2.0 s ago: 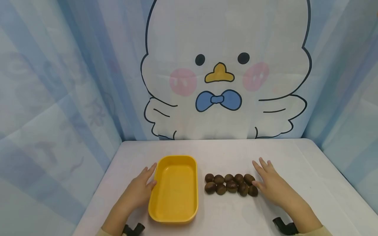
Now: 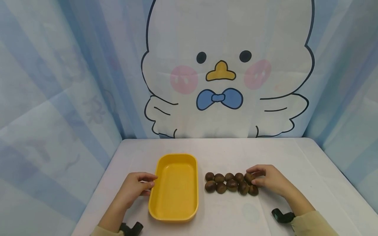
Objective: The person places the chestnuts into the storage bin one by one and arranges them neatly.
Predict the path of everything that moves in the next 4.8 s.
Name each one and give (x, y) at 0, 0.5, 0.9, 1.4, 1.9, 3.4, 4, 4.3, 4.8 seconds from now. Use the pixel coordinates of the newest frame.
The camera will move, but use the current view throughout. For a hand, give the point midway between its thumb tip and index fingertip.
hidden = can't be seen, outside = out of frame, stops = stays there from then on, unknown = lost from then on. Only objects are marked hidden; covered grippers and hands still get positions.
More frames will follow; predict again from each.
brown chestnut: (250, 178) (250, 178) (249, 174) (237, 169) (222, 163) (183, 155) (170, 157) (168, 160) (165, 165)
right hand: (249, 177) (248, 177) (248, 173) (236, 167) (222, 162) (184, 153) (171, 156) (168, 159) (165, 165)

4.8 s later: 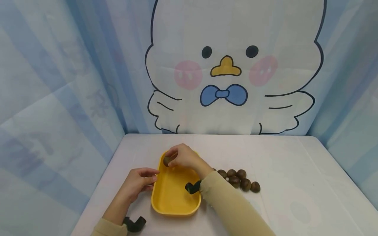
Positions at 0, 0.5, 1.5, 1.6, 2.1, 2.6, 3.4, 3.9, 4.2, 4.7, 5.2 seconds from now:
right hand: (168, 160) (168, 162) (170, 163) (170, 162) (174, 158) (179, 155) (199, 157) (218, 158) (228, 161) (242, 168) (250, 174)

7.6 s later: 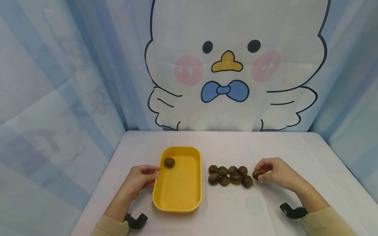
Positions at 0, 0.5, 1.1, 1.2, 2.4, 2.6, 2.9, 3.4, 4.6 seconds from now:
brown chestnut: (258, 175) (248, 167) (231, 159) (230, 158) (196, 157) (192, 157) (186, 156) (177, 155) (169, 168)
right hand: (256, 174) (246, 166) (230, 158) (228, 157) (195, 156) (191, 156) (185, 155) (176, 154) (170, 166)

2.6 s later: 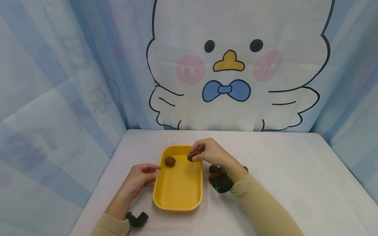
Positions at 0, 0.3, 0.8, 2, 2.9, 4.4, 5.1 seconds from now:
brown chestnut: (193, 157) (187, 155) (178, 155) (170, 167) stops
right hand: (192, 156) (186, 154) (177, 154) (171, 166) (174, 165) (187, 155) (206, 156)

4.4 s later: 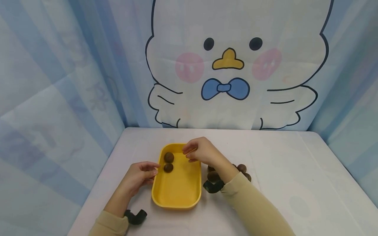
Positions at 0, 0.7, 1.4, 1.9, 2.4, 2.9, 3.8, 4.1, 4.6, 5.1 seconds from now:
brown chestnut: (242, 168) (242, 168) (242, 168) (242, 168) (242, 168) (242, 168) (242, 165) (239, 162) (232, 161) (224, 160)
right hand: (186, 154) (205, 154) (226, 157) (237, 161) (242, 165) (241, 167) (240, 164) (238, 162) (232, 159) (222, 159)

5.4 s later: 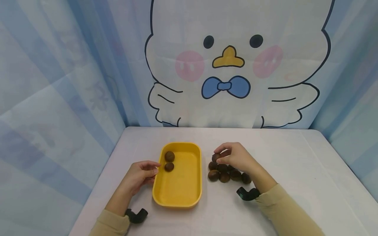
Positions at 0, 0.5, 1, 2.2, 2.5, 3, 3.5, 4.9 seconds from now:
brown chestnut: (217, 158) (205, 158) (192, 158) (172, 158) (170, 162) (169, 169) (166, 179) (167, 176)
right hand: (216, 156) (204, 157) (191, 156) (172, 157) (170, 162) (169, 168) (169, 171) (169, 172)

